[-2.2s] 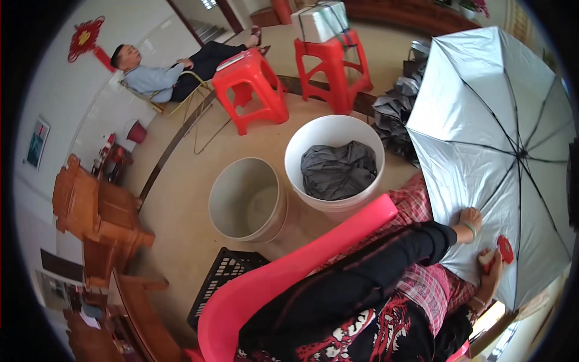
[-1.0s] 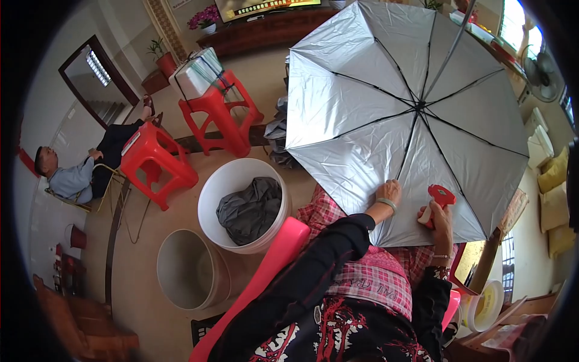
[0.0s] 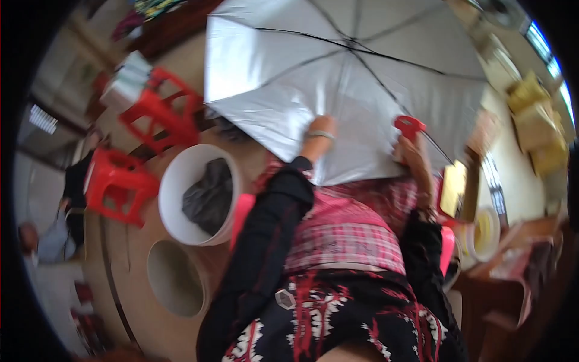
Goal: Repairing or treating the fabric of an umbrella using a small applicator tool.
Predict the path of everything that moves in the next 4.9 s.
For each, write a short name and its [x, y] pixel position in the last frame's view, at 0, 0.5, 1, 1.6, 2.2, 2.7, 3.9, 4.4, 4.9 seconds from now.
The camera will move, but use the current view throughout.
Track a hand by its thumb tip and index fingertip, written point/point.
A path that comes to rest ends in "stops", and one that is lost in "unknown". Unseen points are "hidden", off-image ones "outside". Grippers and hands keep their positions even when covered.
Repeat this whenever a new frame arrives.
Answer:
open silver umbrella: [349, 56] [350, 70] [349, 73] stops
red tagging gun: [407, 133] [412, 138] [411, 138] [368, 135] [353, 139] [357, 144] [355, 144] stops
left hand: [330, 122]/[327, 126] [333, 127]/[331, 126] [333, 125]/[329, 126] [334, 132]/[335, 135] stops
right hand: [401, 135]/[401, 135] [406, 138]/[403, 137] [406, 136]/[403, 137] [363, 136]/[361, 137] [345, 142]/[343, 143] [355, 138]/[348, 139] [351, 140]/[344, 141] [352, 141]/[346, 141] [348, 143]/[343, 143]

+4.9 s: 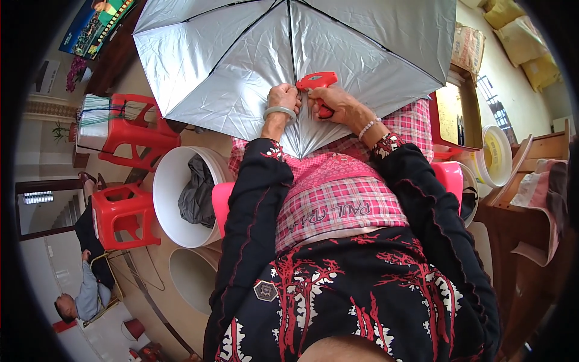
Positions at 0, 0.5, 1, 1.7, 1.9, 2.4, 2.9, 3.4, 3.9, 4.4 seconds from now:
open silver umbrella: [290, 25] [294, 12] [292, 19] [292, 22] [292, 25] [291, 30] [291, 28] [291, 26] [289, 19] [286, 20]
red tagging gun: [318, 89] [362, 51] [350, 64] [345, 82] [337, 85] [324, 93] [329, 94] [325, 92] [328, 87] [357, 54]
left hand: [295, 87]/[299, 92] [278, 85]/[272, 83] [239, 73]/[239, 73] [304, 83]/[303, 85] [298, 85]/[298, 87] [295, 91]/[297, 92] [303, 93]/[306, 97] [306, 91]/[308, 97] [302, 90]/[304, 94] [209, 79]/[205, 77]
right hand: [310, 94]/[306, 96] [355, 64]/[355, 63] [348, 75]/[353, 77] [338, 86]/[338, 86] [330, 90]/[328, 90] [314, 98]/[314, 101] [326, 90]/[319, 94] [320, 93]/[315, 96] [323, 92]/[320, 94] [353, 66]/[356, 65]

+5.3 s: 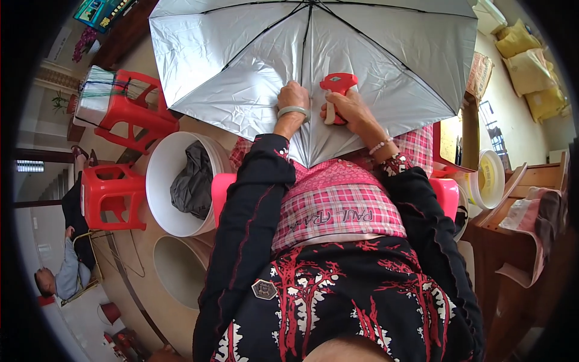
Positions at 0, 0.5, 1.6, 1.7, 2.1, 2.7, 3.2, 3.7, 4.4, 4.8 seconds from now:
red tagging gun: [337, 91] [331, 101] [333, 100] [332, 99] [375, 62] [368, 69] [372, 79] [330, 88] [328, 95] [328, 96]
left hand: [298, 89]/[297, 92] [300, 94]/[302, 98] [309, 97]/[314, 103] [310, 97]/[315, 103] [298, 91]/[295, 96] [297, 80]/[287, 75] [317, 84]/[306, 81] [295, 86]/[294, 90] [300, 88]/[303, 95] [301, 88]/[305, 94]
right hand: [327, 95]/[327, 94] [323, 101]/[320, 103] [326, 101]/[323, 104] [326, 101]/[323, 105] [366, 70]/[365, 69] [362, 79]/[362, 79] [364, 83]/[363, 82] [321, 93]/[319, 97] [323, 90]/[316, 93] [321, 91]/[314, 95]

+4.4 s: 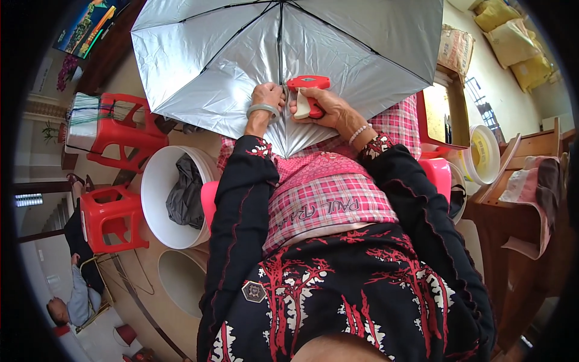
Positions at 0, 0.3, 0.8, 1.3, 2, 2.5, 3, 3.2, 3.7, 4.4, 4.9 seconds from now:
open silver umbrella: [281, 25] [283, 25] [285, 19] [280, 10] [291, 18] [289, 28] [288, 29] [287, 28] [289, 23] [276, 12] [282, 19]
red tagging gun: [307, 91] [307, 92] [308, 87] [360, 42] [339, 66] [324, 89] [331, 91] [330, 91] [329, 90] [353, 52] [334, 65]
left hand: [279, 88]/[283, 94] [280, 88]/[285, 93] [282, 88]/[287, 94] [229, 76]/[226, 78] [297, 73]/[291, 72] [291, 88]/[294, 94] [298, 90]/[302, 96] [303, 88]/[308, 94] [306, 88]/[311, 94] [215, 73]/[212, 73] [300, 81]/[290, 76]
right hand: [301, 87]/[295, 91] [300, 88]/[294, 92] [300, 94]/[295, 95] [351, 55]/[351, 52] [330, 73]/[330, 73] [316, 94]/[315, 98] [326, 88]/[319, 92] [327, 88]/[320, 92] [324, 91]/[319, 96] [349, 60]/[348, 59] [326, 73]/[327, 73]

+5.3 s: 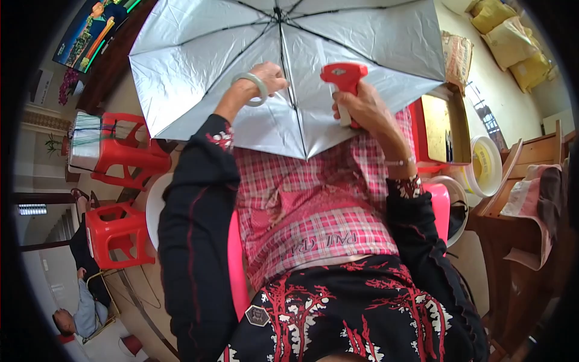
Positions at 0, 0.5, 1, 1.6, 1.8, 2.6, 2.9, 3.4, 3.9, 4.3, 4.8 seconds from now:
red tagging gun: [345, 82] [297, 28] [298, 53] [301, 58] [300, 58] [307, 55] [323, 35] [290, 60] [295, 61] stops
left hand: [283, 87]/[273, 91] [288, 73]/[278, 74] [278, 62]/[278, 63] [280, 62]/[280, 62] [279, 63]/[280, 63] [280, 63]/[281, 62] [258, 54]/[254, 53] [272, 64]/[272, 63] [273, 64]/[275, 65] stops
right hand: [336, 96]/[338, 94] [308, 39]/[312, 35] [291, 58]/[291, 62] [296, 53]/[291, 58] [296, 56]/[290, 59] [303, 54]/[300, 57] [314, 43]/[314, 45] [282, 63]/[282, 64] [290, 57]/[285, 62] [289, 58]/[284, 61] [290, 62]/[287, 63]

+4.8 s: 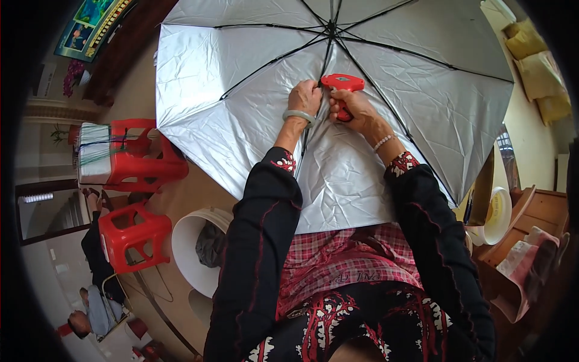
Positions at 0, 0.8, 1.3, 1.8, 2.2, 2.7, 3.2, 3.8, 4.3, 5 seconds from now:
red tagging gun: [342, 91] [345, 91] [348, 93] [347, 92] [346, 90] [369, 83] [341, 92] [344, 90] [355, 88] [335, 90]
left hand: [316, 88]/[317, 85] [323, 91]/[318, 91] [321, 88]/[319, 85] [323, 87]/[321, 83] [324, 88]/[323, 84] [294, 70]/[288, 69] [318, 89]/[316, 83] [319, 89]/[319, 83] [318, 89]/[317, 87] [314, 87]/[312, 85]
right hand: [334, 94]/[328, 92] [336, 95]/[334, 93] [342, 92]/[335, 92] [341, 92]/[333, 91] [338, 95]/[334, 93] [361, 87]/[357, 86] [333, 96]/[330, 95] [337, 91]/[332, 92] [351, 91]/[347, 91] [327, 93]/[324, 92]

